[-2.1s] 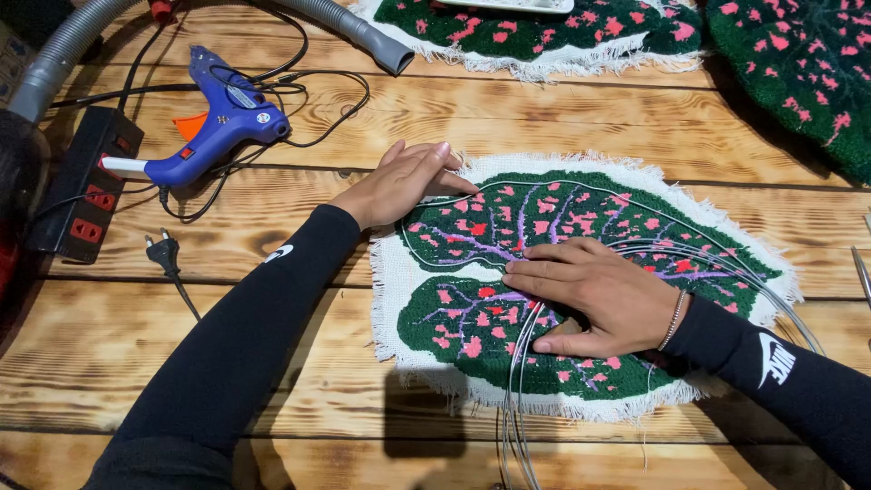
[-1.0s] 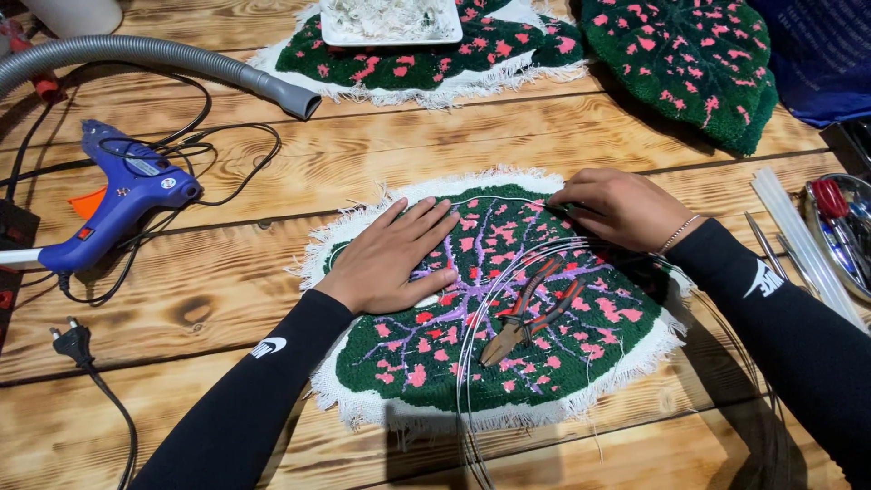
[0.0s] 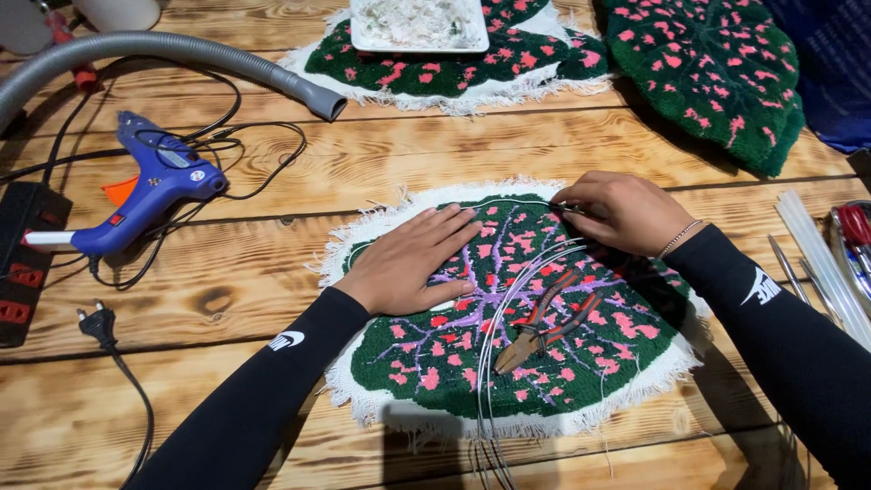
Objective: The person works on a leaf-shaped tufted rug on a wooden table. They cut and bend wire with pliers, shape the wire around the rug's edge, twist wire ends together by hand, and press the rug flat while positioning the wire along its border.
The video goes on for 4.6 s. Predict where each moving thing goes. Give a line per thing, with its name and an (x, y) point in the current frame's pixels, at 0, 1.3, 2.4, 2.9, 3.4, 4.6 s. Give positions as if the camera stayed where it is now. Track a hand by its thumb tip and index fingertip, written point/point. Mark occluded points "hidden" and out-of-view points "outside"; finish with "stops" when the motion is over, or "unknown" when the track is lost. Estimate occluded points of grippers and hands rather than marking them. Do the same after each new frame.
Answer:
coil of silver wire: (558, 249) (505, 270) (568, 237) (564, 238) (565, 235) (558, 247)
left hand: (471, 290)/(476, 222) (463, 292)/(480, 260) (472, 290)/(468, 208) (471, 292)/(461, 208) (470, 290)/(459, 209) (475, 293)/(437, 193)
right hand: (569, 221)/(556, 203) (425, 217)/(398, 217) (602, 219)/(590, 202) (520, 188)/(515, 179) (517, 176)/(520, 180) (563, 220)/(559, 212)

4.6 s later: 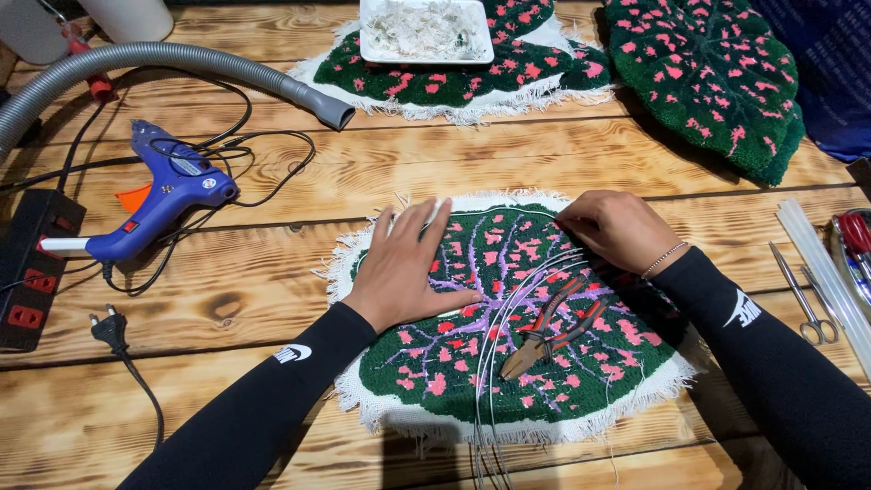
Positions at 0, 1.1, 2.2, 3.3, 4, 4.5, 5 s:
coil of silver wire: (561, 256) (569, 250) (583, 248) (592, 249) (581, 250) (568, 249) (566, 244)
left hand: (479, 301)/(442, 202) (475, 297)/(435, 214) (475, 299)/(436, 214) (474, 299)/(436, 215) (435, 237)/(424, 205) (363, 214)/(360, 221) (342, 249)/(330, 261)
right hand: (565, 229)/(561, 221) (589, 224)/(584, 214) (625, 242)/(589, 220) (648, 281)/(633, 238) (640, 282)/(627, 239) (634, 278)/(623, 236) (629, 273)/(617, 231)

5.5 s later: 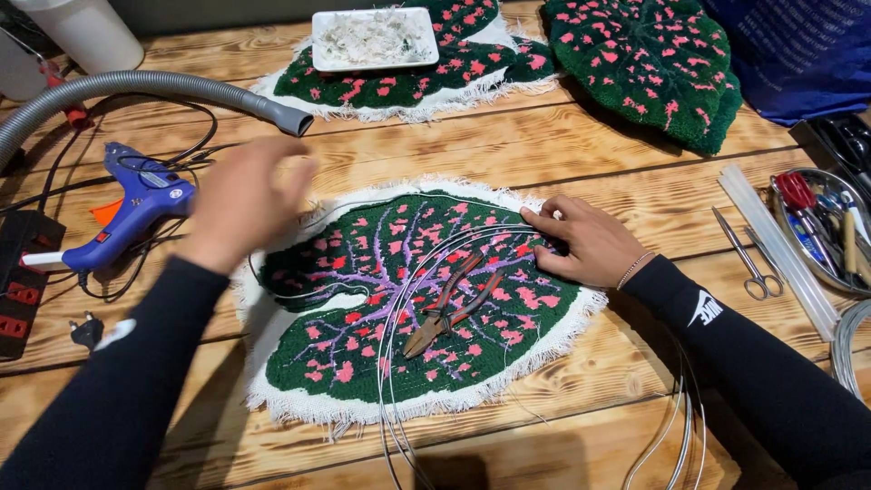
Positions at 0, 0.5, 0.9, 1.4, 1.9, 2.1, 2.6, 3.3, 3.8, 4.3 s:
coil of silver wire: (483, 231) (496, 228) (531, 228) (548, 230) (563, 255) (557, 252) (559, 248) (561, 240) stops
left hand: (312, 164)/(302, 152) (484, 263)/(486, 210) (486, 261)/(490, 206) (482, 232)/(485, 204) (478, 241)/(484, 201) stops
right hand: (538, 252)/(527, 213) (532, 251)/(520, 210) (583, 239)/(571, 221) (600, 254)/(585, 235) (584, 247)/(578, 235) (575, 244)/(556, 216) (559, 234)/(538, 216) (549, 228)/(523, 214) (572, 242)/(555, 228) (569, 235)/(557, 228)

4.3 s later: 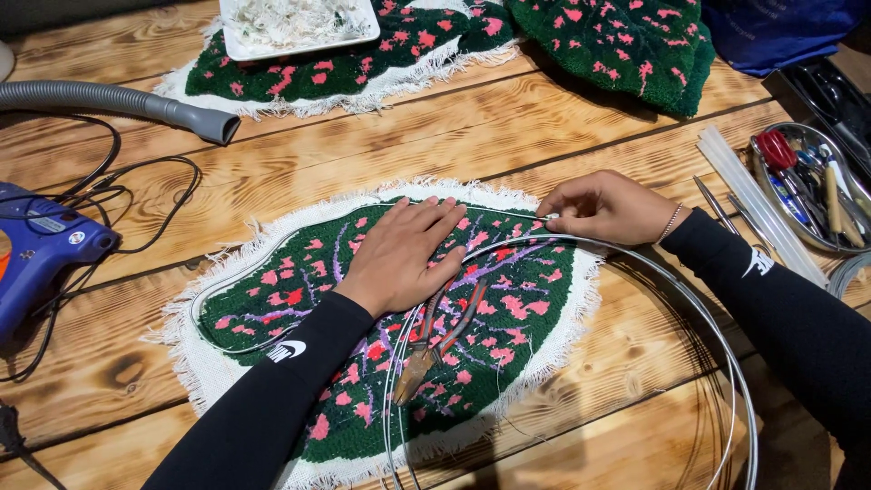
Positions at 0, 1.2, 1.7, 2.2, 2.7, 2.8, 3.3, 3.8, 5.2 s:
coil of silver wire: (551, 237) (550, 236) (538, 236) (527, 236) (528, 235) (525, 236) (537, 223) (533, 225) (546, 223)
red-handled pliers: (430, 348) (484, 346) (573, 186) (556, 221) (554, 223) (554, 220) (556, 206) (554, 212) (578, 205)
left hand: (459, 253)/(458, 206) (468, 269)/(487, 224) (469, 270)/(462, 206) (469, 269)/(462, 206) (469, 270)/(460, 205) (470, 272)/(461, 205) stops
right hand: (554, 229)/(540, 221) (513, 355)/(462, 301) (578, 219)/(555, 211) (589, 240)/(550, 186) (577, 241)/(541, 199) (567, 230)/(538, 197) (581, 200)/(534, 184) (572, 224)/(535, 190) (592, 219)/(554, 186)

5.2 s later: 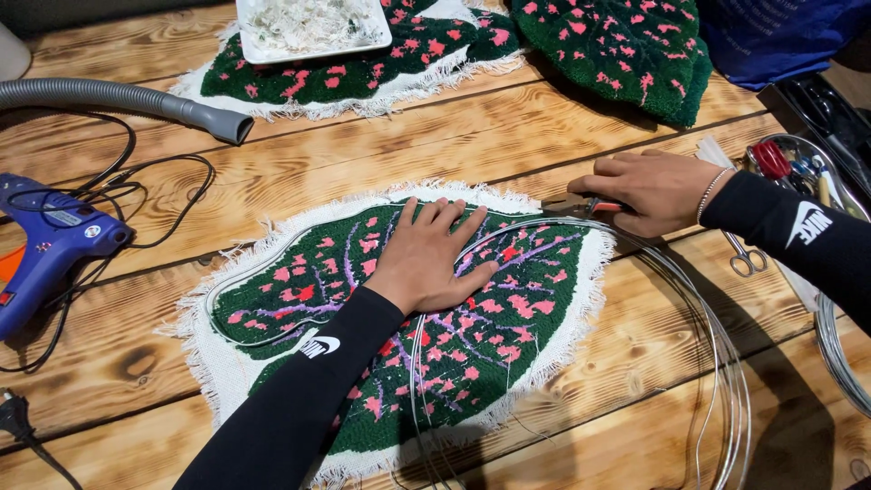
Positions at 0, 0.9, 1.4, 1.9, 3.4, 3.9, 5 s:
coil of silver wire: (558, 222) (551, 223) (573, 229) (570, 233) (556, 240) (562, 240) (582, 237)
red-handled pliers: (588, 206) (577, 213) (609, 221) (609, 228) (588, 228) (596, 230) (610, 230)
left hand: (492, 267)/(478, 205) (508, 273)/(493, 208) (512, 276)/(494, 209) (514, 278)/(492, 207) (516, 281)/(495, 206) stops
right hand: (602, 219)/(564, 187) (597, 232)/(578, 198) (628, 235)/(593, 200) (628, 244)/(607, 214) (602, 247)/(595, 214) (613, 252)/(604, 215) (630, 248)/(595, 207)

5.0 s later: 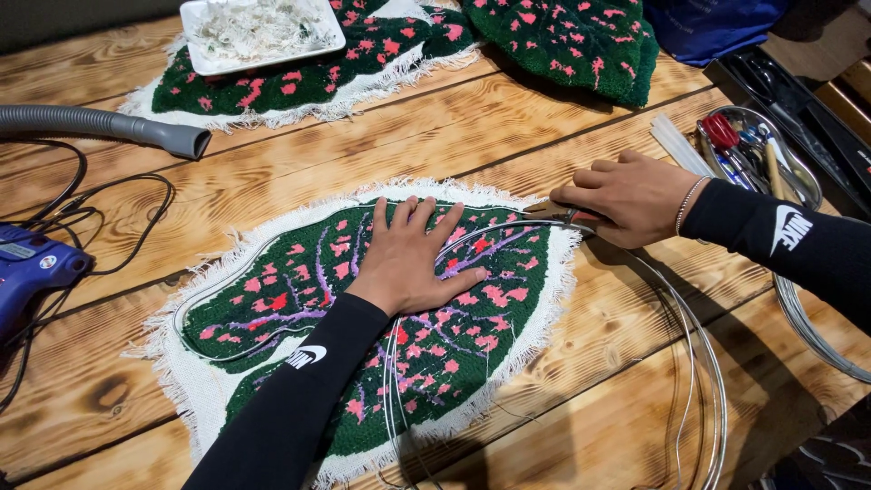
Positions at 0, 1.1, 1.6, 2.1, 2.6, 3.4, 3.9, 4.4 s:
coil of silver wire: (542, 223) (551, 225) (553, 226) (561, 222) (577, 232) (580, 227) (595, 228) (588, 227)
red-handled pliers: (569, 214) (583, 216) (585, 213) (590, 211) (606, 221) (595, 214) (608, 216) (604, 215)
left hand: (482, 277)/(456, 203) (465, 265)/(457, 201) (465, 267)/(456, 203) (465, 247)/(456, 202) (466, 262)/(461, 203) (465, 265)/(462, 202) (473, 271)/(460, 203) (472, 272)/(461, 201)
right hand: (589, 229)/(552, 193) (610, 233)/(567, 193) (604, 224)/(566, 194) (612, 227)/(568, 195) (628, 237)/(586, 200) (610, 219)/(575, 200) (628, 226)/(586, 198) (627, 228)/(585, 198)

